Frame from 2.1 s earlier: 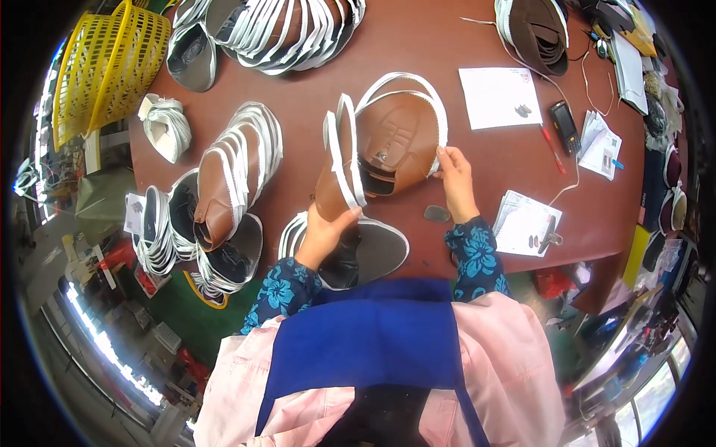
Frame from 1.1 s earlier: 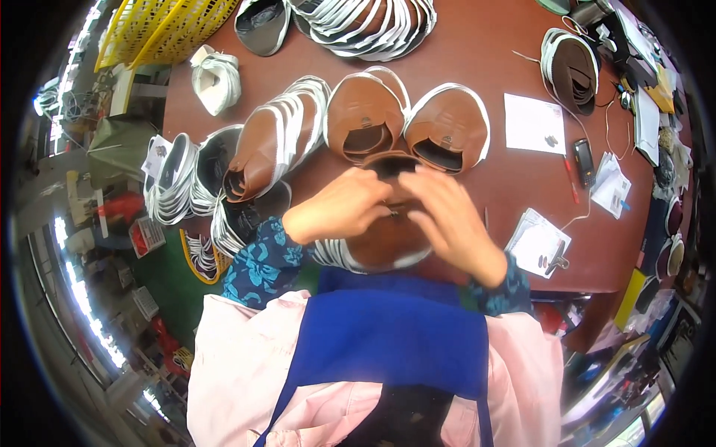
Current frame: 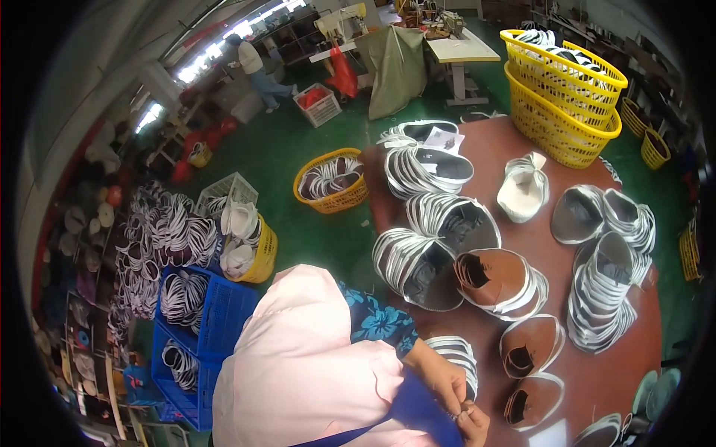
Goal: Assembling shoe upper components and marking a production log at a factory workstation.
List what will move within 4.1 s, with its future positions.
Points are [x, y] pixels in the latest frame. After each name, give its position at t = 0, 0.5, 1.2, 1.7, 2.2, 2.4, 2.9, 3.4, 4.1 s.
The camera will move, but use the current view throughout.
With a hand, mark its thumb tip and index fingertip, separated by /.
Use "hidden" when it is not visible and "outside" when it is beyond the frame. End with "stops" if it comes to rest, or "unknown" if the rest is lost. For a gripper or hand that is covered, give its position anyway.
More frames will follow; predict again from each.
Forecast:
brown shoe upper with white trim: hidden hidden hidden [452, 391] [533, 373] [543, 369] [543, 369] [543, 369] hidden
brown shoe upper with white trim: [534, 401] [534, 401] [534, 401] [534, 401] [530, 402] [509, 415] [514, 414] [507, 390] [523, 340]
brown shoe upper with white trim: hidden hidden hidden hidden hidden hidden [539, 423] [509, 412] [504, 426]
left hand: [457, 416]/[443, 416] [431, 411]/[425, 404] [426, 392]/[428, 390] [447, 381]/[439, 371] [497, 372]/[503, 365] [502, 373]/[506, 371] [473, 419]/[484, 416] [488, 397]/[497, 390] [493, 362]/[506, 356]
right hand: [463, 413]/[459, 413] [447, 403]/[448, 407] [445, 384]/[435, 394] [473, 387]/[463, 386] [505, 421]/[515, 428] [482, 429]/[490, 435] [490, 422]/[497, 422] [496, 441]/[494, 436] outside/[501, 443]

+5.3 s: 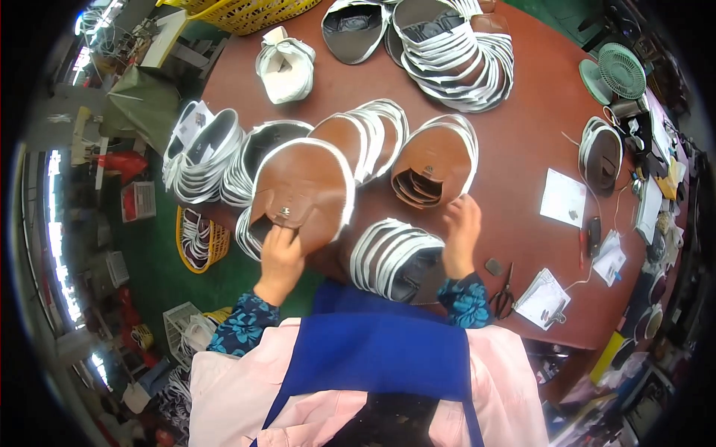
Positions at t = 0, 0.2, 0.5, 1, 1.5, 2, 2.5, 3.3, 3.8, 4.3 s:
small stack of brown shoe uppers: [434, 162] [434, 163] [441, 161] [442, 295] hidden hidden hidden hidden hidden hidden
brown shoe upper with white trim: [300, 198] [307, 171] [327, 162] hidden hidden hidden hidden hidden hidden hidden
large stack of brown shoe uppers: [360, 137] [360, 137] [357, 146] [358, 148] [419, 166] [440, 189] [455, 190] [446, 190] stops
large stack of brown shoe uppers: [397, 261] [397, 261] [397, 261] [397, 261] [412, 263] [426, 269] stops
white tying string: [590, 268] [590, 268] [590, 268] [590, 268] [590, 268] [590, 268] [590, 268] [590, 268] [581, 272] [559, 246]
left hand: [301, 247]/[304, 229] [300, 213]/[302, 194] [333, 215]/[336, 202] [354, 215]/[359, 199] [374, 137]/[400, 147] [385, 148]/[395, 160] [359, 178]/[362, 181] [353, 233]/[362, 243] [356, 237]/[369, 241] [360, 238]/[371, 243]
right hand: [465, 202]/[460, 195] [469, 186]/[459, 181] [470, 172]/[464, 167] [458, 273]/[456, 275] [408, 263]/[427, 257] [439, 217]/[464, 207] [455, 222]/[472, 212] [559, 275]/[557, 277] [564, 277]/[559, 285] [521, 273]/[517, 275]

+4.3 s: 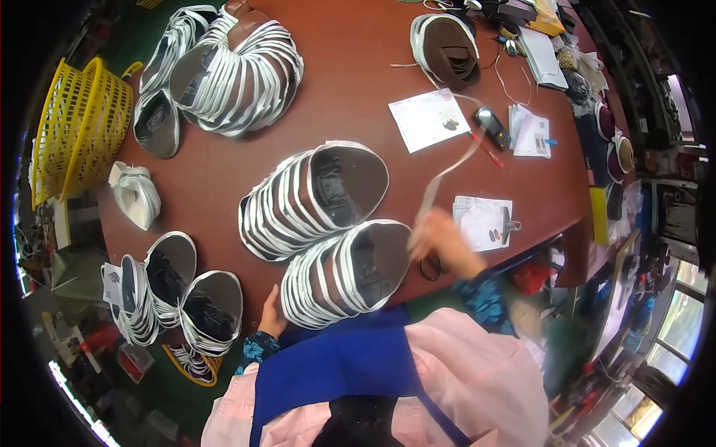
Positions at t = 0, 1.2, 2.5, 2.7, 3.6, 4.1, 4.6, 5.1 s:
white tying string: [442, 179] [273, 270] [333, 200] [336, 211] [339, 217] [342, 218] [352, 221] [368, 286]
left hand: [278, 285]/[292, 282] [244, 229]/[262, 224] [263, 253]/[256, 231] [264, 253]/[262, 231] [278, 235]/[281, 209] [303, 217]/[284, 205] [308, 224]/[312, 198] [333, 239]/[332, 238]
right hand: [426, 229]/[424, 232] [359, 190]/[352, 187] [329, 204]/[323, 200] [332, 213]/[330, 208] [332, 225]/[328, 217] [332, 228]/[329, 220] [336, 230]/[336, 219] [384, 264]/[388, 249]

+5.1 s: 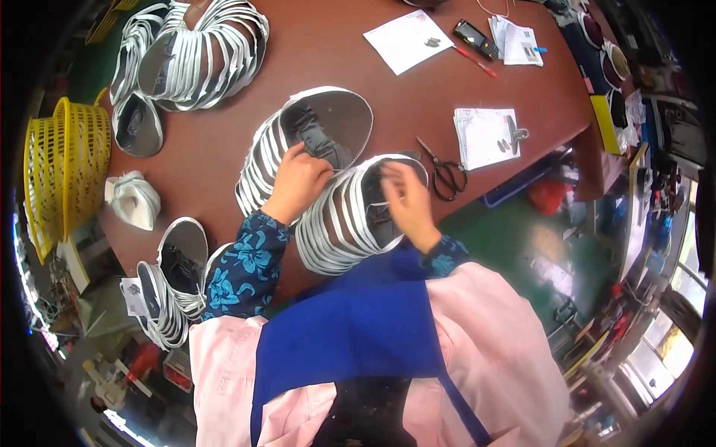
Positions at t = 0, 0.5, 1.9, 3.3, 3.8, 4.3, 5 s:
white tying string: [376, 205] [381, 204] [353, 169] [348, 178] [332, 175] [343, 170] [339, 168]
left hand: [330, 173]/[329, 172] [333, 174]/[331, 174] [347, 178]/[350, 171] [301, 231]/[292, 224] [289, 237]/[302, 229] [301, 238]/[309, 233] [298, 242]/[309, 239]
right hand: [388, 184]/[389, 168] [392, 197]/[387, 211] [339, 188]/[334, 188] [355, 175]/[348, 183] [341, 173]/[335, 182] [354, 167]/[347, 173] [347, 162]/[341, 170]

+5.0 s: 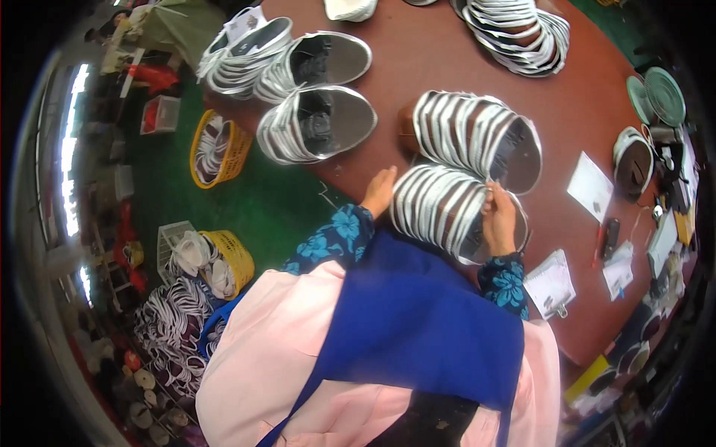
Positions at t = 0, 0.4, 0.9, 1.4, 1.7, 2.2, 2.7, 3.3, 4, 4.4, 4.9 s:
white tying string: [490, 181] [492, 185] [492, 184] [489, 182] [488, 182] [484, 180] [494, 187] [497, 191] [498, 196] [503, 200] [504, 200]
left hand: [392, 169]/[395, 177] [403, 201]/[395, 173] [399, 205]/[420, 196] [425, 208]/[431, 195] [428, 211]/[452, 205] [451, 221]/[450, 199] [447, 228]/[453, 186] [451, 230]/[456, 189] [448, 198]/[446, 173] [423, 135]/[428, 107] [428, 135]/[448, 116]

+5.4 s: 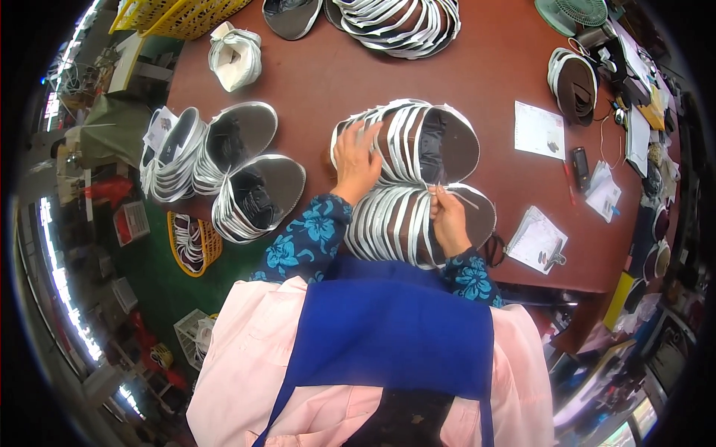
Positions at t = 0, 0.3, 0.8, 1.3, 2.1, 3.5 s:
white tying string: [450, 192] [450, 193] [442, 190] [438, 190] [427, 193] [419, 192]
left hand: [376, 152]/[380, 127] [376, 153]/[396, 132] [398, 146]/[388, 134] [424, 192]/[442, 185] [428, 186]/[424, 185] [420, 173]/[409, 170]
right hand: [443, 188]/[431, 190] [441, 187]/[430, 190] [436, 187]/[425, 190] [432, 190]/[420, 195] [428, 204]/[428, 198] [447, 233]/[429, 247]

